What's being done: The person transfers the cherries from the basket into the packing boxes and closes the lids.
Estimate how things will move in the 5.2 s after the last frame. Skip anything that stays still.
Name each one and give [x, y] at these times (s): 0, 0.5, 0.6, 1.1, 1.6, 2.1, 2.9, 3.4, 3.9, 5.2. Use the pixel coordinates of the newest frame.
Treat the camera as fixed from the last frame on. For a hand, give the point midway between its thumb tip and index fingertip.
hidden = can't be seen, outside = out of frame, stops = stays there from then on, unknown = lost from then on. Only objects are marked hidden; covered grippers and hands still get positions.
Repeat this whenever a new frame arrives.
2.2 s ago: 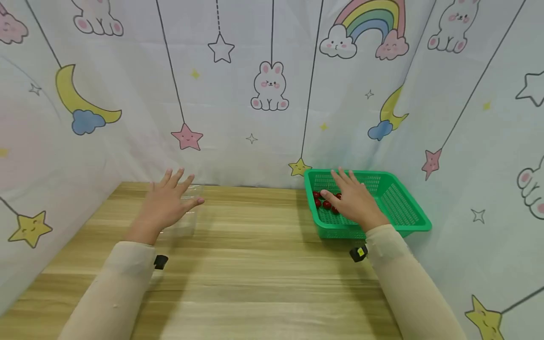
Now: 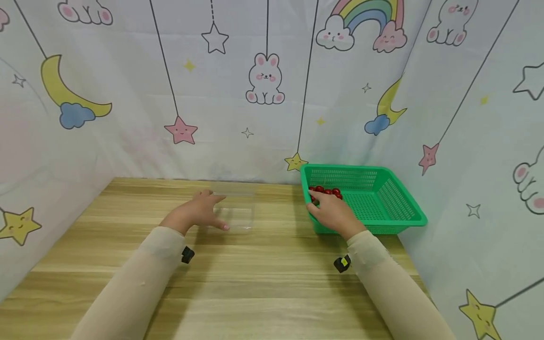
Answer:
clear plastic clamshell box: [233, 210] [256, 210] [263, 210] [271, 210] stops
red cherry: hidden hidden hidden hidden hidden hidden [335, 192] [335, 192] [335, 192] [283, 187]
left hand: [224, 210] [247, 212] [254, 212] [262, 211] [253, 207] stops
right hand: [302, 196] [301, 197] [301, 197] [301, 197] [301, 197] [306, 195] [327, 186] [327, 193] [325, 190] [277, 189]

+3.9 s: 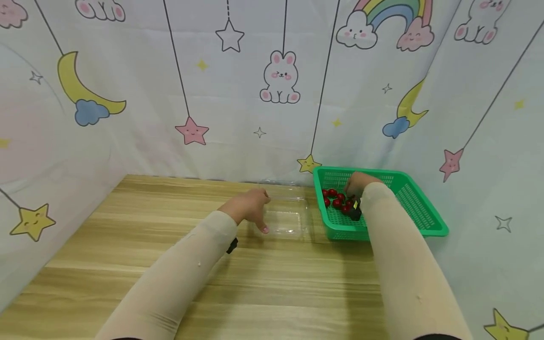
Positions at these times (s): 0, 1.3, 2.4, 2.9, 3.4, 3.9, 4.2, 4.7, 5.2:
red cherry: [349, 195] [297, 190] [270, 215] [266, 218] [263, 226] stops
right hand: [339, 193] [290, 192] [259, 225] [259, 223] [286, 197] [325, 180] [337, 185] [345, 198] [347, 199]

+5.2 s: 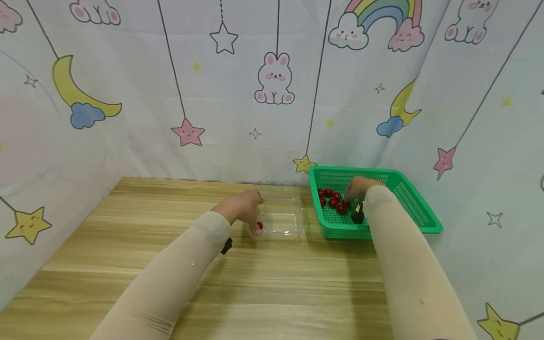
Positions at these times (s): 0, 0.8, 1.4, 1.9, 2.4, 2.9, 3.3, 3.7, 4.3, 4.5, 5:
red cherry: [347, 202] [347, 198] [312, 184] [277, 215] [266, 226] [267, 227] stops
right hand: [342, 198] [338, 198] [304, 183] [271, 215] [261, 226] [261, 226] [270, 210] [303, 180] [331, 192] [332, 198] [333, 205]

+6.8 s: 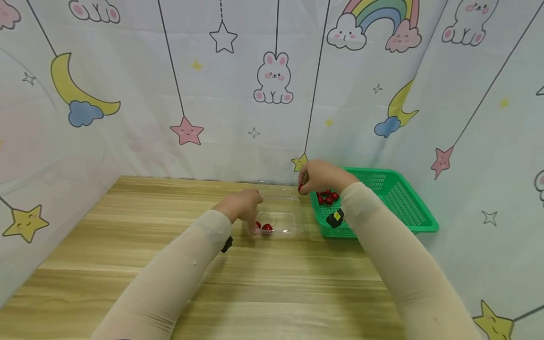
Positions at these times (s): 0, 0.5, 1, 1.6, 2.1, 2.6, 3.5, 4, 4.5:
red cherry: [302, 190] [280, 220] [273, 227] stops
red cherry: [335, 196] [335, 196] [335, 196] [335, 196] [335, 196] [335, 196] [333, 196] [333, 192] [325, 177]
right hand: [295, 191] [273, 219] [269, 227] [271, 215] [300, 179] [324, 183] [325, 194] [325, 192] [318, 179]

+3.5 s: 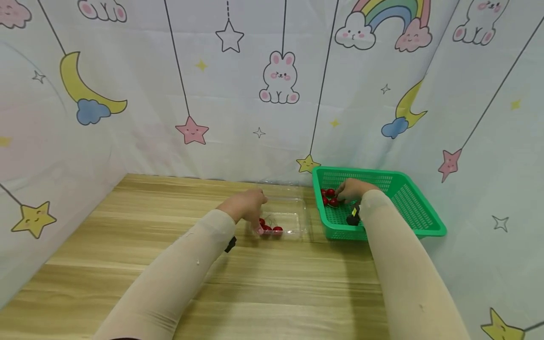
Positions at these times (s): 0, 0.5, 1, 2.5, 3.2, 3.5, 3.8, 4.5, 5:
red cherry: [339, 197] [339, 193] [331, 179] [285, 227] stops
right hand: [330, 196] [331, 193] [324, 180] [280, 228] [303, 184] [321, 184] [323, 190] [326, 202] [329, 204]

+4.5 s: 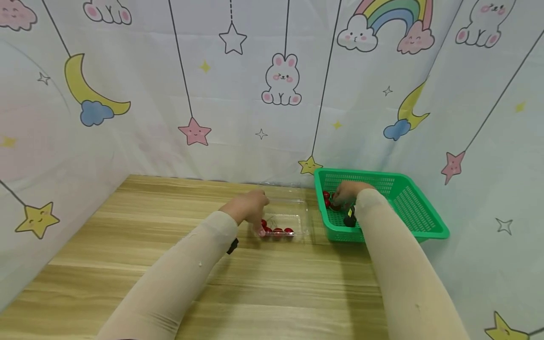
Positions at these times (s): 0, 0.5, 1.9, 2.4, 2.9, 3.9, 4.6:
red cherry: [335, 203] [336, 204] [296, 193] [276, 217] [273, 223] [283, 228] [283, 228]
right hand: [328, 203] [331, 206] [290, 194] [272, 217] [264, 218] [304, 181] [333, 190]

